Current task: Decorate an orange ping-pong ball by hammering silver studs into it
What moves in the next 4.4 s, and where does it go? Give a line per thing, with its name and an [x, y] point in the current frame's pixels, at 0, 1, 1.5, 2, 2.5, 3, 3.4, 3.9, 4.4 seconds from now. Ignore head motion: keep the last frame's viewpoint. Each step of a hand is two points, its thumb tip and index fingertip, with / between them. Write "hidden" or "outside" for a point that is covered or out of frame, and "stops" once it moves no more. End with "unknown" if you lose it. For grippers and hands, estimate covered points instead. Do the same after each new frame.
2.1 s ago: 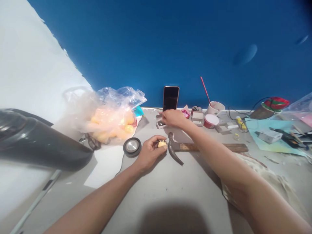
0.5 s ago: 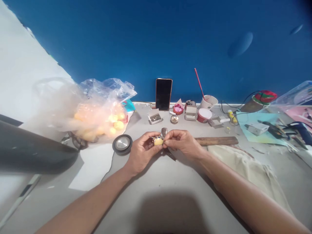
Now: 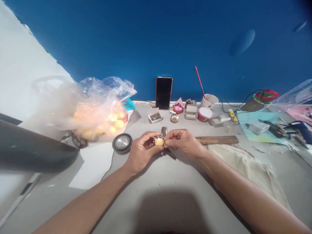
orange ping-pong ball with silver studs: [159, 141] [157, 144] [161, 143] [162, 144] [162, 145] [157, 141] [151, 135] [150, 137] [153, 138]
claw hammer with wooden handle: [199, 140] [199, 140] [199, 140] [199, 140] [199, 140] [199, 140] [196, 141] [185, 136] [186, 133]
left hand: [165, 146]/[161, 136] [165, 147]/[160, 142] [168, 151]/[164, 137] [169, 152]/[166, 138] [169, 151]/[165, 138] [161, 142]/[161, 135] [157, 140]/[153, 128] [158, 142]/[155, 136] [160, 143]/[158, 138]
right hand: [163, 143]/[165, 142] [163, 145]/[164, 146] [167, 146]/[170, 145] [166, 147]/[170, 146] [163, 145]/[171, 147] [171, 135]/[176, 137] [175, 146]/[177, 140] [170, 136]/[173, 133] [172, 136]/[176, 134]

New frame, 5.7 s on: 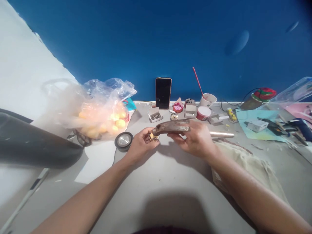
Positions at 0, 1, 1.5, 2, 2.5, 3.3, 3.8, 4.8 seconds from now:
orange ping-pong ball with silver studs: [154, 137] [153, 135] [153, 136] [154, 137] [154, 137] [154, 137] [154, 136] [147, 136]
claw hammer with wooden handle: [183, 128] [185, 131] [192, 134] [191, 131] stops
left hand: [159, 143]/[159, 134] [158, 142]/[156, 132] [158, 138]/[158, 134] [160, 140]/[159, 136] [160, 140]/[159, 136] [160, 138]/[159, 135] [160, 138]/[159, 134] [149, 127]/[153, 133]
right hand: [171, 133]/[172, 130] [177, 132]/[175, 129] [175, 133]/[175, 133] [156, 115]/[155, 113] [156, 116]/[155, 113] [153, 117]/[153, 114] [155, 117]/[153, 117] [152, 126]/[154, 128]

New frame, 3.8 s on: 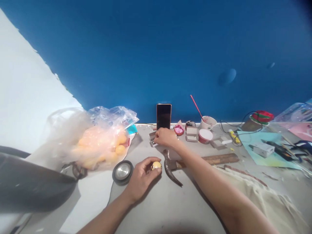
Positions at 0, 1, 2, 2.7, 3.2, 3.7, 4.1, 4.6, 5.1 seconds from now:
orange ping-pong ball with silver studs: [156, 166] [150, 166] [153, 171] [155, 161] [154, 160] [156, 161] [154, 162] [155, 164] [154, 165]
left hand: [163, 169]/[162, 163] [152, 156]/[155, 162] [154, 161]/[157, 166] [159, 165]/[158, 151] [159, 166]/[157, 152] [160, 166]/[156, 155] [160, 165]/[152, 158] [162, 169]/[156, 158] [161, 169]/[157, 160]
right hand: [157, 141]/[156, 140] [154, 155]/[156, 156] [158, 164]/[159, 166] [161, 162]/[161, 161] [161, 162]/[163, 163] [162, 160]/[163, 159] [161, 161]/[164, 161] [159, 166]/[162, 166] [158, 167]/[161, 167]

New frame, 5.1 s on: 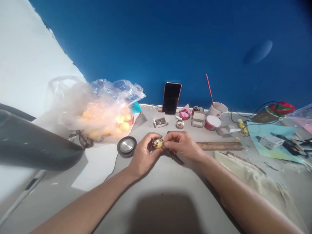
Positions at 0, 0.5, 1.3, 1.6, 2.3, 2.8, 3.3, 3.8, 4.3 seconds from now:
left hand: [164, 147]/[160, 139] [163, 147]/[161, 140] [162, 147]/[162, 144] [162, 147]/[162, 145] [167, 149]/[164, 140] [162, 144]/[164, 138] stops

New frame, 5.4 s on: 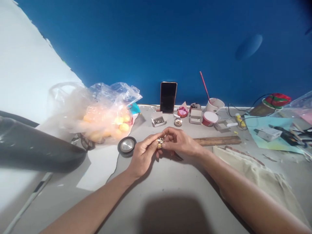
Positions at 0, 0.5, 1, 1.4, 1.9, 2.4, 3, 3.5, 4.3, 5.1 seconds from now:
claw hammer with wooden handle: [200, 142] [200, 142] [200, 142] [197, 143] [192, 142] [191, 137] [191, 138] [192, 140] [196, 134] [193, 137]
left hand: [160, 141]/[164, 135] [161, 142]/[165, 136] [159, 139]/[162, 132] [160, 139]/[161, 134] [155, 136]/[158, 133] [158, 139]/[162, 135] [165, 147]/[163, 134] [164, 144]/[163, 135] [165, 147]/[167, 137] [168, 150]/[168, 139]
right hand: [159, 145]/[161, 140] [158, 146]/[162, 141] [162, 142]/[163, 139] [181, 147]/[180, 142] [182, 140]/[182, 141] [184, 136]/[187, 138] [182, 138]/[186, 137] [181, 143]/[180, 137] [184, 138]/[181, 135] [182, 141]/[178, 135]

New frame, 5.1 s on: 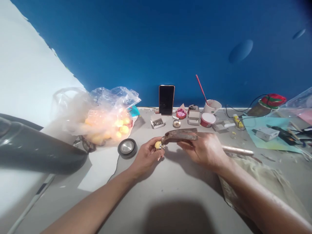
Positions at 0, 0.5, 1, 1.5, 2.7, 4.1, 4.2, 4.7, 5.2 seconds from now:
claw hammer with wooden handle: [190, 138] [186, 141] [190, 136] [197, 140] [201, 145] stops
left hand: [166, 150]/[166, 140] [165, 152]/[166, 144] [165, 151]/[161, 142] [161, 142]/[160, 139] [164, 148]/[164, 143] [159, 140]/[159, 145] [160, 142]/[159, 145] [162, 145]/[161, 148] [158, 142]/[165, 142]
right hand: [180, 142]/[176, 136] [178, 144]/[178, 139] [181, 139]/[183, 136] [183, 145]/[181, 142] [161, 120]/[159, 121] [162, 141]/[164, 145] [162, 141]/[165, 145] [161, 145]/[157, 146] [167, 141]/[163, 142]

